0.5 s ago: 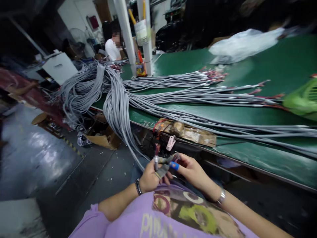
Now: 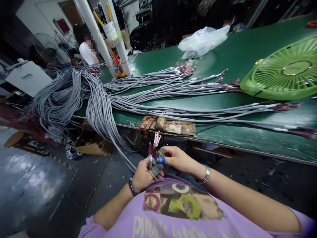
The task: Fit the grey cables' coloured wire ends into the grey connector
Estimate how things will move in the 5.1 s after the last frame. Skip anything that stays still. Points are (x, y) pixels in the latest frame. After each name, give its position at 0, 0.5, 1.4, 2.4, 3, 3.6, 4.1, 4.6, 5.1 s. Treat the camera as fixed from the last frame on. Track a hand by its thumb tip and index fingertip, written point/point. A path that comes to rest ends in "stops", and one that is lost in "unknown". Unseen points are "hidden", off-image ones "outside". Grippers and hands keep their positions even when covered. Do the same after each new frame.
grey cables with coloured wire ends: (151, 161) (139, 157) (142, 157) (136, 155) (141, 147) (143, 149) (142, 148) (140, 151) (139, 150)
grey connector: (156, 170) (148, 164) (150, 165) (145, 163) (150, 157) (152, 160) (152, 158) (151, 161) (151, 159)
left hand: (164, 165)/(160, 170) (153, 156)/(153, 162) (156, 158)/(155, 164) (150, 155)/(150, 160) (156, 151)/(153, 155) (159, 154)/(155, 159) (157, 151)/(154, 156) (156, 154)/(153, 160) (155, 153)/(154, 156)
right hand: (158, 162)/(160, 161) (157, 156)/(159, 158) (153, 154)/(156, 158) (161, 147)/(162, 154) (161, 133)/(158, 142) (162, 131)/(154, 139) (161, 133)/(156, 138) stops

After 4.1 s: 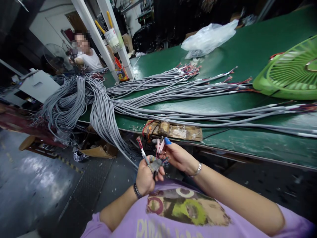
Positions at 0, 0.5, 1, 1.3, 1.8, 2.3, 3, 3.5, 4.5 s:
grey cables with coloured wire ends: (144, 155) (142, 158) (141, 157) (144, 157) (140, 162) (143, 156) (142, 160) (154, 167) (139, 161)
grey connector: (155, 166) (154, 170) (154, 167) (156, 166) (152, 170) (154, 164) (153, 168) (161, 177) (150, 169)
left hand: (160, 159)/(158, 164) (159, 162)/(157, 168) (158, 160)/(157, 164) (160, 159)/(159, 165) (156, 162)/(156, 166) (158, 158)/(157, 163) (157, 161)/(156, 166) (168, 171)/(163, 175) (155, 162)/(155, 166)
right hand: (164, 139)/(159, 145) (165, 138)/(158, 145) (164, 140)/(158, 146) (163, 140)/(158, 143) (164, 141)/(159, 146) (163, 140)/(159, 144) (165, 140)/(159, 146) (158, 166)/(161, 168) (156, 159)/(160, 163)

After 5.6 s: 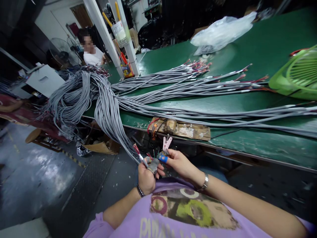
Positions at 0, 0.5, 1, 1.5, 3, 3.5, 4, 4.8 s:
grey cables with coloured wire ends: (141, 157) (141, 157) (146, 151) (146, 152) (148, 160) (146, 155) (146, 157) (148, 154)
grey connector: (153, 166) (154, 167) (158, 162) (158, 163) (159, 168) (158, 163) (157, 164) (160, 162)
left hand: (158, 159)/(157, 163) (159, 161)/(158, 165) (164, 157)/(163, 161) (164, 157)/(162, 162) (163, 160)/(162, 168) (163, 157)/(161, 162) (162, 159)/(160, 163) (164, 156)/(163, 160)
right hand: (159, 157)/(162, 159) (173, 143)/(168, 151) (169, 137)/(163, 142) (170, 136)/(163, 142) (171, 136)/(165, 142) (171, 137)/(164, 143) (173, 137)/(165, 142) (170, 137)/(163, 140)

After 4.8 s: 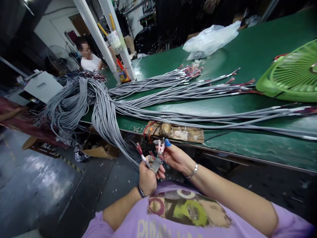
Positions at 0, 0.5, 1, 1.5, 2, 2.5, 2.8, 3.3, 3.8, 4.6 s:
grey cables with coloured wire ends: (144, 158) (143, 165) (145, 167) (145, 162) (148, 166) (136, 161) (140, 163) (137, 162) (142, 158) (140, 163)
grey connector: (156, 165) (154, 171) (154, 173) (154, 171) (156, 172) (148, 168) (151, 170) (149, 169) (154, 167) (154, 171)
left hand: (159, 160)/(159, 164) (157, 163)/(157, 169) (158, 165)/(158, 172) (159, 164)/(158, 170) (161, 165)/(160, 170) (152, 161)/(152, 165) (155, 162)/(154, 168) (152, 162)/(153, 167) (159, 161)/(159, 165) (158, 164)/(158, 169)
right hand: (165, 141)/(158, 143) (163, 152)/(159, 157) (157, 161)/(159, 165) (162, 164)/(161, 162) (158, 162)/(162, 165) (158, 162)/(161, 165) (155, 158)/(156, 162) (158, 158)/(159, 161) (164, 141)/(161, 148) (165, 142)/(161, 148)

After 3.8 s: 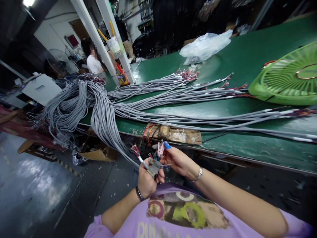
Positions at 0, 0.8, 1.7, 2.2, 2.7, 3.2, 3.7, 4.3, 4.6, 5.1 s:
grey cables with coloured wire ends: (141, 160) (140, 165) (143, 161) (139, 166) (143, 163) (139, 167) (147, 169) (141, 166) stops
grey connector: (154, 169) (153, 173) (155, 169) (152, 172) (155, 169) (151, 172) (156, 176) (151, 173) stops
left hand: (158, 163)/(158, 167) (157, 166)/(158, 171) (158, 162)/(158, 167) (155, 165)/(156, 171) (157, 162)/(157, 167) (154, 164)/(155, 170) (160, 169)/(159, 175) (156, 166)/(157, 170) (156, 166)/(156, 172) (154, 165)/(154, 171)
right hand: (163, 143)/(159, 150) (164, 144)/(160, 150) (164, 142)/(157, 145) (163, 144)/(159, 149) (162, 142)/(159, 146) (166, 154)/(159, 159) (158, 164)/(160, 167) (159, 163)/(160, 164) (161, 159)/(162, 161) (156, 164)/(158, 166)

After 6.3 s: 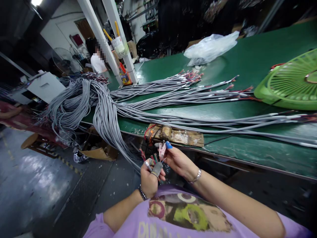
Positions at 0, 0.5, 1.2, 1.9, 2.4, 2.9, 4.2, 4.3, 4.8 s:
grey cables with coloured wire ends: (147, 164) (143, 170) (146, 165) (143, 162) (143, 164) (144, 168) (146, 171) (149, 174) (145, 172)
grey connector: (157, 169) (154, 174) (156, 170) (155, 168) (155, 170) (155, 169) (154, 180) stops
left hand: (160, 162)/(159, 168) (157, 164)/(158, 170) (159, 162)/(158, 168) (158, 160)/(158, 166) (158, 162)/(158, 168) (157, 162)/(156, 166) (160, 173)/(159, 180) (163, 176)/(161, 185) (163, 175)/(165, 178)
right hand: (166, 142)/(162, 148) (163, 145)/(160, 150) (166, 142)/(159, 148) (166, 143)/(160, 149) (167, 141)/(160, 147) (165, 144)/(161, 148) (161, 175)/(165, 180) (159, 176)/(164, 179) (162, 173)/(165, 174)

